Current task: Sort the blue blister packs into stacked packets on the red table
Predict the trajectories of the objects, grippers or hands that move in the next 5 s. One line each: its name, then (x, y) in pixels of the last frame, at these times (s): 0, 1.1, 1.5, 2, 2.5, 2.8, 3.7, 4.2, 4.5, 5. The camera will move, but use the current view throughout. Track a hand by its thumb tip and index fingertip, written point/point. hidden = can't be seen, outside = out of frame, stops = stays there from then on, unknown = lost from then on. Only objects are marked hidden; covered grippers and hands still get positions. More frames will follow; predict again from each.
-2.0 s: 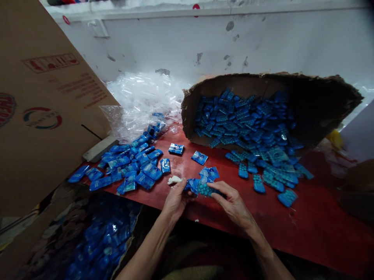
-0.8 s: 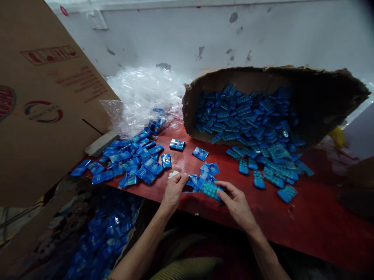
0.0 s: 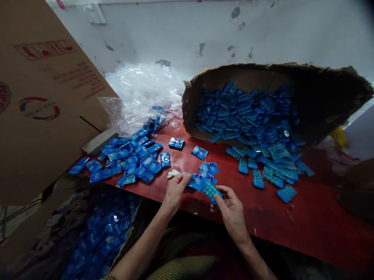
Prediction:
blue printed sleeve: (197, 183) (199, 185) (202, 187) (204, 187) hidden hidden hidden hidden hidden hidden
crumpled white cloth: (174, 174) (174, 174) (174, 174) (174, 174) (174, 174) (178, 179) (194, 176) (188, 174) (189, 167) (187, 170)
blue printed sleeve: hidden hidden hidden (192, 184) (192, 184) (195, 184) (202, 183) (203, 183) stops
left hand: (191, 176)/(189, 183) (203, 184)/(207, 184) (207, 195)/(213, 189) (211, 193)/(218, 194) (155, 171)/(161, 169) (177, 183)/(179, 171) (189, 179)/(193, 171) (187, 177)/(188, 174) (185, 171)/(186, 168) (185, 178)/(185, 169)
right hand: (216, 194)/(217, 189) (213, 199)/(211, 189) (215, 209)/(211, 179) (214, 200)/(211, 185) (195, 186)/(193, 179) (181, 181)/(178, 175) (212, 187)/(202, 182) (191, 176)/(188, 175) (190, 168)/(187, 168) (221, 175)/(221, 175)

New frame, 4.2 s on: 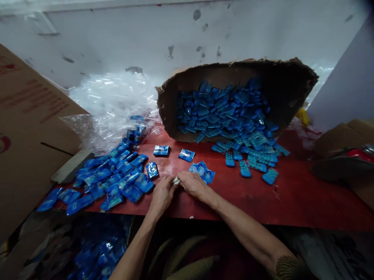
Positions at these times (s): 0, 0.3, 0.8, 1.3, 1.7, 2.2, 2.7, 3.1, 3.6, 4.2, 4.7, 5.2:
teal blister pack: (230, 159) (230, 159) (230, 159) (230, 159) (230, 159) (230, 157) (217, 171) (215, 179) (224, 174) (221, 174) (216, 185) (215, 189)
left hand: (177, 184)/(177, 181) (173, 179)/(174, 175) (175, 186)/(174, 176) (198, 181)/(198, 182) (197, 180)/(198, 182) (193, 182)/(195, 186) (190, 184)/(192, 188) (194, 185)/(195, 188) (200, 187)/(200, 188) (193, 184)/(195, 192) stops
right hand: (181, 182)/(178, 182) (178, 175)/(176, 175) (210, 173)/(210, 174) (199, 181)/(198, 176) (198, 179)/(200, 184) (222, 162)/(226, 159) (218, 176)/(216, 167) (217, 184)/(212, 173) (205, 181)/(203, 172) (221, 178)/(219, 170) (215, 191)/(211, 181) (215, 194)/(210, 184)

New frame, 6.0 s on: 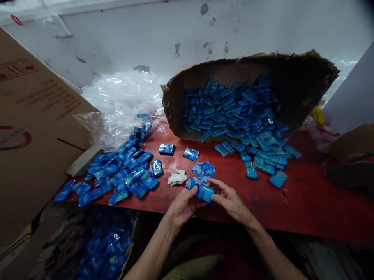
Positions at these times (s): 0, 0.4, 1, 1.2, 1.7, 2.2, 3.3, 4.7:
left hand: (198, 186)/(203, 183) (205, 191)/(209, 182) (204, 190)/(210, 190) (202, 189)/(209, 190) (202, 191)/(208, 188) (174, 184)/(178, 183) unknown
right hand: (211, 197)/(206, 181) (212, 198)/(207, 176) (211, 197)/(205, 181) (207, 202)/(203, 182) (203, 207)/(199, 182) (205, 184)/(203, 175) (209, 175)/(209, 165) (203, 178)/(204, 184)

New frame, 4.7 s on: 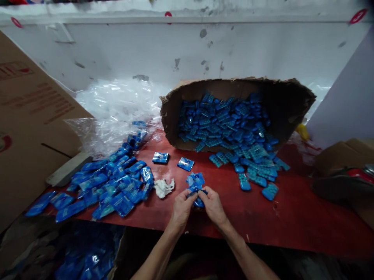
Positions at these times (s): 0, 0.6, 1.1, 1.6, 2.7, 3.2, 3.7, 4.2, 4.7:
teal blister pack: (216, 160) (216, 160) (214, 166) (217, 191) (220, 190) (225, 190) (218, 188) (218, 198) (216, 203)
left hand: (199, 193)/(199, 195) (197, 193)/(199, 198) (191, 194)/(192, 203) (192, 195)/(195, 205) (194, 196)/(195, 205) (202, 201)/(204, 204) (195, 198)/(196, 209) (193, 196)/(196, 206) (192, 196)/(194, 206)
right hand: (199, 190)/(200, 197) (204, 184)/(203, 195) (215, 168)/(213, 165) (222, 193)/(219, 177) (222, 195)/(221, 182) (207, 195)/(205, 186) (219, 194)/(217, 182) (220, 204)/(215, 192) (217, 209)/(212, 198)

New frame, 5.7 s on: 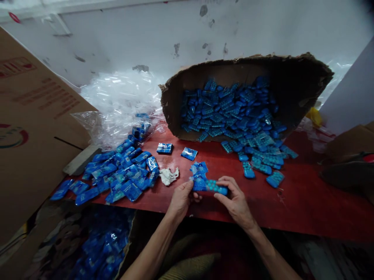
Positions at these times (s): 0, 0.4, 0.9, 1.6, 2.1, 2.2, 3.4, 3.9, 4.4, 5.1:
teal blister pack: (217, 187) (217, 186) (217, 186) (209, 192) (201, 194) (199, 196) (192, 208) (191, 209) (197, 204) (196, 208)
blue printed sleeve: (199, 183) (198, 182) (198, 182) (197, 185) (195, 186) (194, 185) (186, 199) stops
left hand: (194, 181)/(195, 190) (193, 181)/(194, 189) (193, 181)/(195, 189) (196, 183)/(198, 188) (196, 188)/(204, 188) (196, 188)/(203, 188) (192, 202)/(200, 202) (193, 203)/(197, 204) (200, 207)/(202, 202) (195, 205)/(199, 200)
right hand: (217, 193)/(217, 186) (218, 193)/(217, 186) (219, 193)/(218, 185) (212, 199)/(206, 188) (203, 203)/(202, 184) (202, 204)/(201, 185) (192, 217)/(195, 186) (194, 216)/(196, 186) (198, 216)/(197, 187) (201, 216)/(200, 190)

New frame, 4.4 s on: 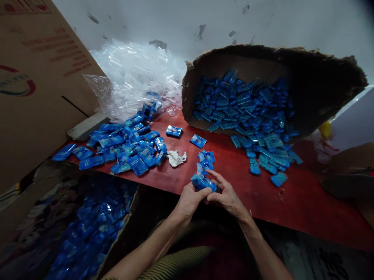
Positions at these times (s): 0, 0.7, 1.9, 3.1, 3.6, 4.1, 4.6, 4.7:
teal blister pack: (209, 185) (206, 189) (208, 193) (203, 191) (135, 149) hidden hidden hidden
blue printed sleeve: (199, 182) (197, 181) (199, 184) (196, 183) (128, 149) hidden hidden hidden
bunch of blue sleeved packets: (140, 158) (140, 158) (140, 158) (140, 158) (140, 158) (124, 156) (77, 169) (67, 181)
left hand: (211, 189)/(212, 185) (207, 186)/(209, 183) (208, 190)/(214, 186) (203, 189)/(209, 187) (140, 155)/(131, 145) (137, 165)/(137, 152) (87, 181)/(86, 172) (71, 186)/(70, 178)
right hand: (207, 197)/(207, 171) (209, 198)/(210, 175) (208, 201)/(208, 177) (202, 201)/(203, 180) (169, 180)/(167, 156) (144, 171)/(140, 148) (89, 194)/(86, 169) (76, 201)/(69, 177)

